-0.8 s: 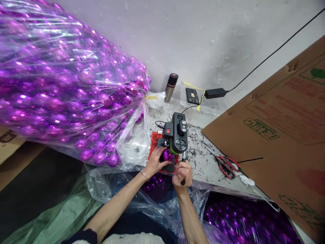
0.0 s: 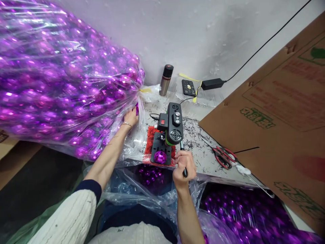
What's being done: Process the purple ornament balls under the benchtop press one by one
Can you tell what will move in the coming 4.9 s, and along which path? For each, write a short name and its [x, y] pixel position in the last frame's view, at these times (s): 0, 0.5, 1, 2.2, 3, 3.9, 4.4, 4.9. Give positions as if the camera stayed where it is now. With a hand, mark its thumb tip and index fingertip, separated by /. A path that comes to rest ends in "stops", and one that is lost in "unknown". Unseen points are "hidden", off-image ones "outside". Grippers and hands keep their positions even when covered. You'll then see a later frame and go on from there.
purple ornament ball: [136, 110] [138, 127] [146, 149] [162, 148] [164, 147] [164, 150] [156, 171] hidden
left hand: [138, 117]/[137, 108] [139, 122]/[138, 121] [144, 145]/[147, 142] [166, 153]/[161, 143] [169, 154]/[163, 143] [169, 153]/[163, 142] [147, 145]/[148, 136] [120, 125]/[121, 111]

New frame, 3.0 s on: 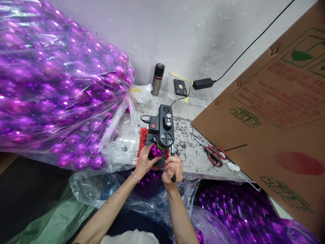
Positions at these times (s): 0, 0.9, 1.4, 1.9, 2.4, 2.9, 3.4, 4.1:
black press lever handle: [173, 169] [174, 169] [175, 166] [175, 167] [174, 167] [174, 168] [177, 164] [182, 162]
purple ornament ball: [156, 150] [156, 153] [148, 176] hidden hidden hidden hidden hidden
purple ornament ball: hidden hidden hidden hidden hidden [124, 117] [130, 128] [151, 150]
left hand: [162, 156]/[156, 145] [162, 155]/[156, 144] [139, 149]/[140, 138] [110, 128]/[111, 113] [121, 121]/[123, 117] [131, 119]/[127, 115] [129, 120]/[134, 124] [156, 153]/[151, 142]
right hand: [171, 166]/[164, 169] [174, 162]/[166, 169] [175, 161]/[166, 169] [175, 162]/[166, 169] [175, 162]/[166, 168] [174, 162]/[165, 168] [177, 158]/[168, 166] [181, 152]/[173, 163]

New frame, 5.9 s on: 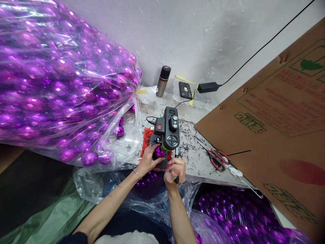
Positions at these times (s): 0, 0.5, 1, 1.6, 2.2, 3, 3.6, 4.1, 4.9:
black press lever handle: [177, 170] [173, 171] [181, 169] [180, 169] [188, 163] [181, 169] [177, 170] [176, 169] [180, 169]
purple ornament ball: [160, 152] [160, 152] [160, 172] hidden hidden hidden hidden hidden hidden
purple ornament ball: [119, 131] [119, 131] [119, 131] [127, 131] [149, 148] [160, 152] [161, 152] [160, 152] [143, 185]
left hand: [163, 157]/[160, 145] [164, 156]/[160, 144] [137, 151]/[141, 144] [131, 134]/[127, 125] [150, 146]/[151, 142] [162, 157]/[159, 145] [161, 158]/[159, 146] [162, 158]/[159, 146] [122, 124]/[124, 117]
right hand: [177, 168]/[168, 170] [174, 168]/[166, 171] [180, 161]/[171, 168] [179, 162]/[170, 169] [187, 152]/[178, 162] [181, 162]/[171, 168] [177, 168]/[168, 170] [175, 167]/[167, 170] [179, 162]/[170, 170]

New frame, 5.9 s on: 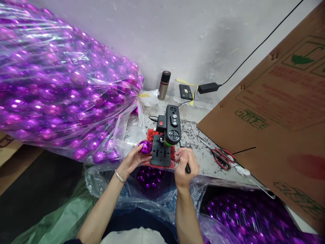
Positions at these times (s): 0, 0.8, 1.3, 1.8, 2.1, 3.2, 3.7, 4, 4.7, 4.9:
black press lever handle: [186, 161] [185, 162] [179, 165] [179, 166] [180, 166] [182, 164] [186, 160] stops
purple ornament ball: [145, 147] [161, 150] [163, 151] [164, 151] [164, 151] hidden hidden hidden hidden hidden
purple ornament ball: hidden hidden hidden hidden hidden hidden [144, 140] [151, 150] [151, 144] [153, 146]
left hand: [144, 145]/[146, 143] [164, 155]/[160, 144] [165, 156]/[162, 145] [165, 157]/[163, 145] [165, 157]/[163, 144] [123, 131]/[121, 126] [143, 134]/[145, 137] [152, 146]/[152, 145] [150, 143]/[151, 141] [155, 144]/[150, 141]
right hand: [184, 152]/[176, 161] [182, 155]/[174, 161] [179, 160]/[171, 164] [179, 164]/[170, 166] [180, 162]/[172, 167] [182, 157]/[174, 165] [185, 152]/[177, 161] stops

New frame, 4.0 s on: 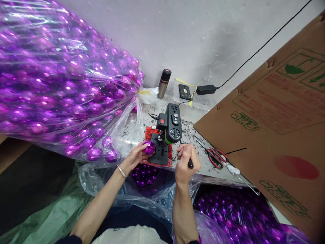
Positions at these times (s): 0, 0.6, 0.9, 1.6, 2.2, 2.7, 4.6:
black press lever handle: [187, 156] [187, 156] [186, 158] [188, 157] [178, 164] [178, 164] [181, 163]
purple ornament ball: [149, 148] [149, 142] [151, 144] [160, 149] [161, 150] [161, 150] hidden
left hand: [150, 145]/[150, 143] [149, 141]/[149, 139] [153, 142]/[148, 139] [162, 155]/[159, 144] [163, 156]/[159, 145] [162, 155]/[159, 144] [123, 121]/[120, 118]
right hand: [187, 147]/[179, 159] [186, 147]/[179, 159] [186, 149]/[178, 160] [186, 148]/[178, 158] [179, 161]/[169, 164] [178, 162]/[169, 164] [181, 156]/[173, 163]

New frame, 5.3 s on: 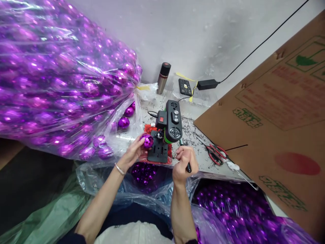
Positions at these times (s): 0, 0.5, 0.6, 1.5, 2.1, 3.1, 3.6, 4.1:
black press lever handle: [186, 159] [187, 158] [187, 158] [189, 156] [179, 163] [179, 164] [186, 160] [182, 161]
purple ornament ball: [147, 141] [148, 148] [148, 148] [161, 147] [160, 147] [161, 147] [159, 147] hidden
left hand: [145, 138]/[148, 135] [147, 144]/[149, 144] [147, 145]/[149, 145] [164, 151]/[160, 139] [162, 152]/[159, 141] [161, 151]/[159, 141] [161, 151]/[158, 141] [155, 185]/[156, 174]
right hand: [186, 152]/[176, 160] [186, 150]/[177, 159] [186, 150]/[177, 159] [188, 147]/[179, 157] [179, 159]/[170, 162] [178, 161]/[170, 163] [183, 153]/[174, 160] [182, 154]/[173, 162]

